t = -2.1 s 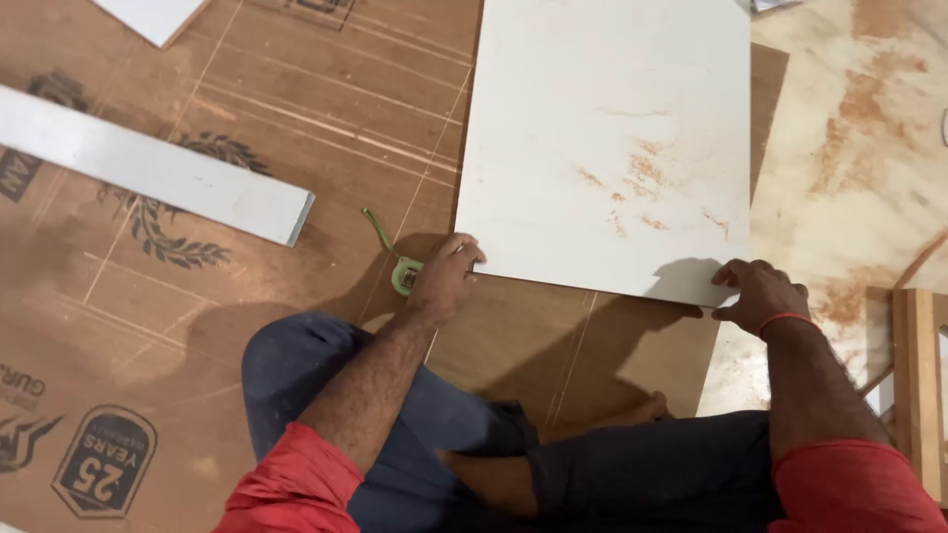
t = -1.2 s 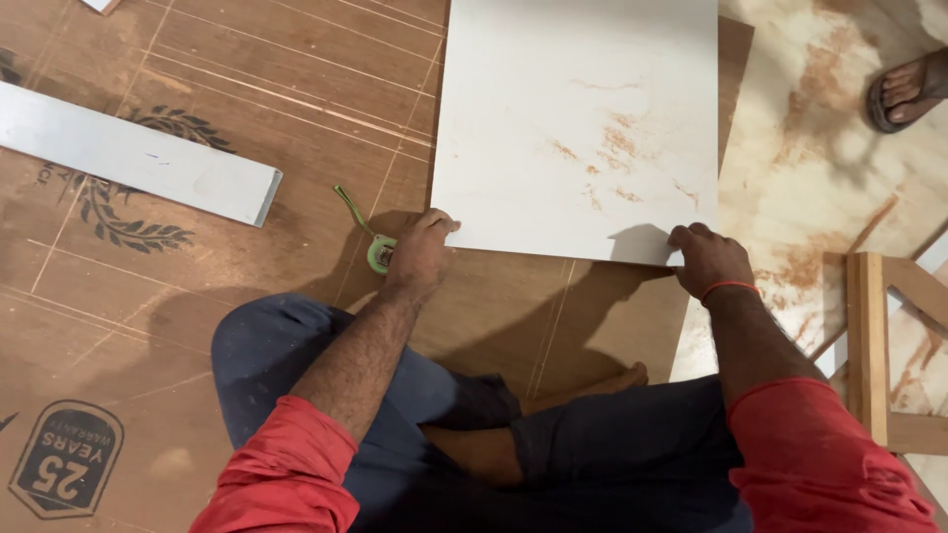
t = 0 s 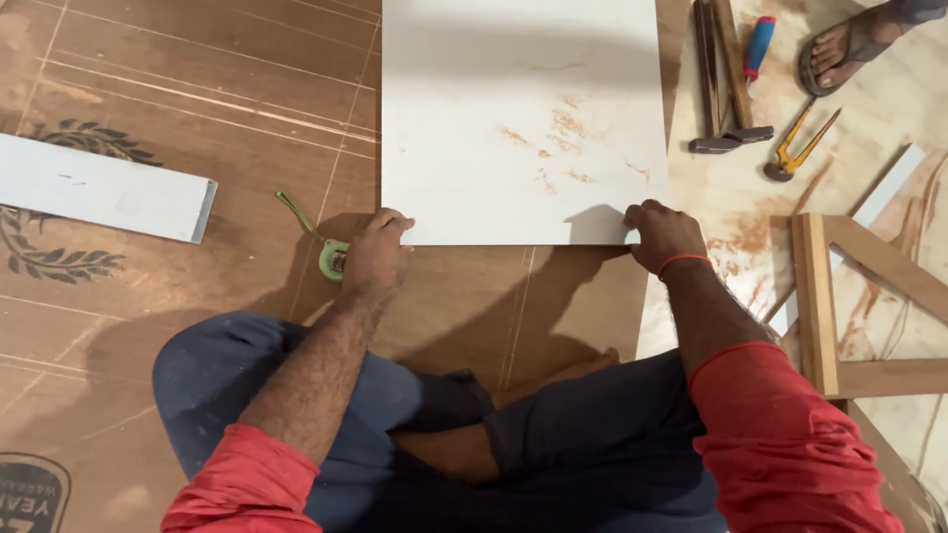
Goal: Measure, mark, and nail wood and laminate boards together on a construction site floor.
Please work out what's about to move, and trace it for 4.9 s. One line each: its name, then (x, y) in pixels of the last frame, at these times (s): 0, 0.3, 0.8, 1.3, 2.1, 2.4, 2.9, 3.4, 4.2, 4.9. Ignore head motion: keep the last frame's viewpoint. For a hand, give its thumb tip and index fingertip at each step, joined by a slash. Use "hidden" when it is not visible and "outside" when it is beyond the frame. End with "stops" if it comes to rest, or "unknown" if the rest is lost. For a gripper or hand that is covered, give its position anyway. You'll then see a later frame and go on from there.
narrow white laminated wood strip: (521, 232) (522, 233) (526, 232) (522, 236) (523, 227) (525, 224) (513, 235) (516, 304) (439, 296) (465, 319)
left hand: (409, 249)/(412, 223) (408, 248)/(410, 223) (406, 245)/(412, 223) (399, 268)/(412, 210) (462, 280)/(463, 233) (454, 278)/(465, 225) (366, 226)/(307, 173) (383, 356)/(314, 272) (312, 301)/(274, 237) (334, 288)/(335, 249)
right hand: (636, 246)/(630, 225) (636, 243)/(630, 222) (637, 244)/(631, 222) (636, 246)/(632, 226) (635, 242)/(637, 215) (638, 237)/(641, 209) (619, 278)/(604, 261) (631, 331)/(618, 305) (636, 342)/(582, 301) (621, 400)/(539, 334)

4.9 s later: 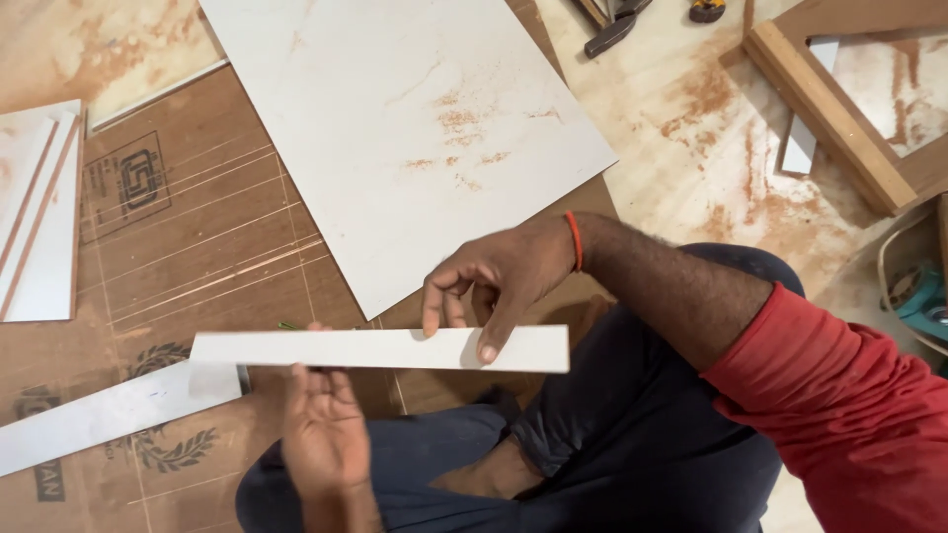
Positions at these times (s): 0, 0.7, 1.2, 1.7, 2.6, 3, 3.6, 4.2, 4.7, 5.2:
narrow white laminated wood strip: (381, 348) (404, 199) (488, 281) (536, 204) (532, 225) (530, 224) (510, 233) (512, 231) (522, 233) (522, 233)
left hand: (294, 366)/(298, 337) (398, 318)/(383, 278) (484, 317)/(459, 279) (420, 299)/(400, 274) (425, 296)/(413, 272) (423, 295)/(412, 273) (419, 301)/(406, 279) (411, 299)/(406, 276) (419, 291)/(416, 280) (464, 295)/(441, 263)
right hand: (484, 363)/(431, 335) (474, 239)/(457, 216) (542, 273)/(513, 243) (574, 203)/(556, 178) (584, 210)/(567, 195) (582, 204)/(566, 193) (625, 171)/(606, 161) (625, 167)/(615, 162) (635, 181)/(623, 166) (634, 183)/(625, 162)

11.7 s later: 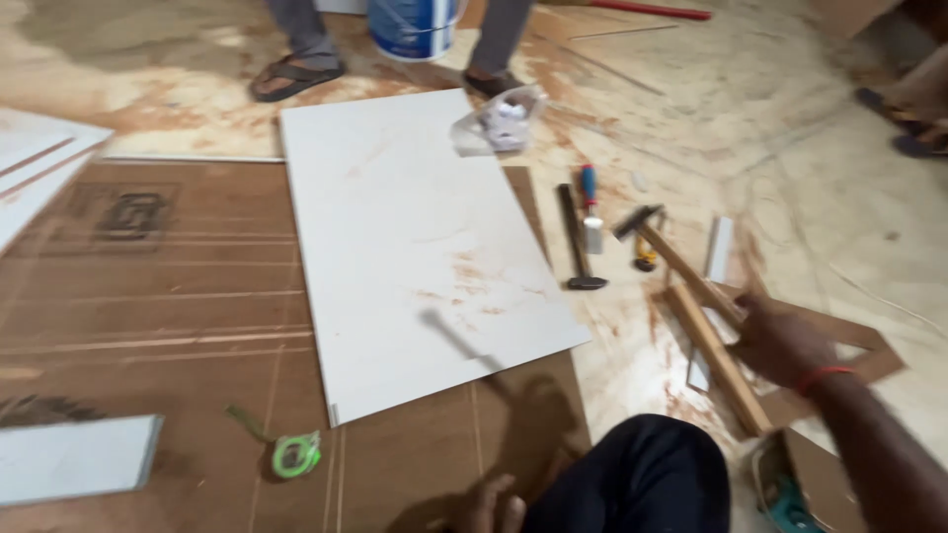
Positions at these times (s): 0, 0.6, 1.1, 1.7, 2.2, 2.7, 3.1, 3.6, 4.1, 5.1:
hammer with long light wooden handle: (689, 274) (614, 218) (598, 84) outside (468, 118) (359, 517) (346, 508) hidden hidden (546, 498)
white translucent plastic bag: (508, 118) (508, 118) (541, 70) outside (470, 214) outside outside (154, 484) (172, 467) (190, 499)
left hand: (513, 496)/(502, 477) (456, 413)/(428, 404) unknown
right hand: (731, 339)/(739, 309) (646, 247)/(631, 234) (600, 84)/(588, 101) outside (769, 337)/(704, 281) outside/(424, 494) outside/(431, 522) unknown

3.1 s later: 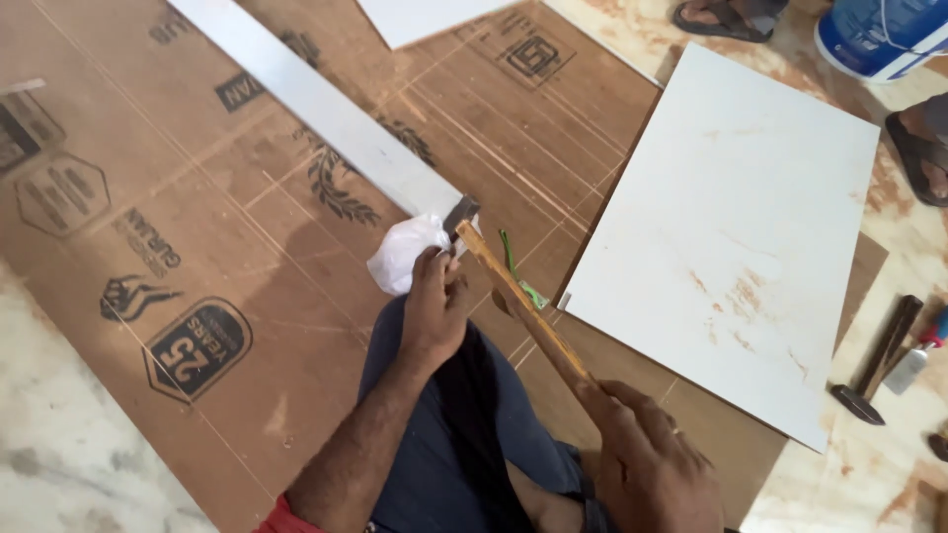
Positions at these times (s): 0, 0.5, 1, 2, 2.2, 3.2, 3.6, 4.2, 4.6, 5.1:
hammer with long light wooden handle: (536, 326) hidden hidden (635, 473) (641, 478) (671, 479) (672, 476) (653, 447) (657, 425) (661, 423)
white translucent plastic bag: (410, 255) (438, 219) (421, 229) (406, 260) (405, 255) (408, 244) (417, 248) (407, 237) stops
left hand: (465, 277)/(456, 250) (457, 254)/(447, 214) (433, 252)/(436, 238) (420, 275)/(427, 250) (417, 274)/(416, 267) (424, 252)/(422, 247) (415, 238)/(417, 234) (565, 363)/(569, 361) (558, 357)/(573, 354) (563, 412)/(555, 408)

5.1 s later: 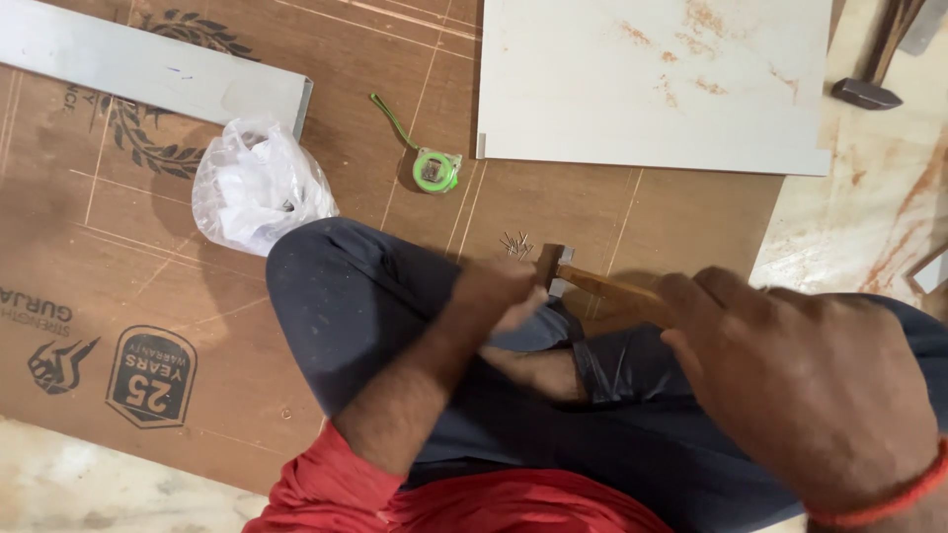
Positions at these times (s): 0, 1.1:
hammer with long light wooden handle: (630, 296) (597, 362)
left hand: (534, 288)/(526, 286) (596, 366)/(577, 350)
right hand: (680, 345)/(697, 299) (638, 393)/(661, 330)

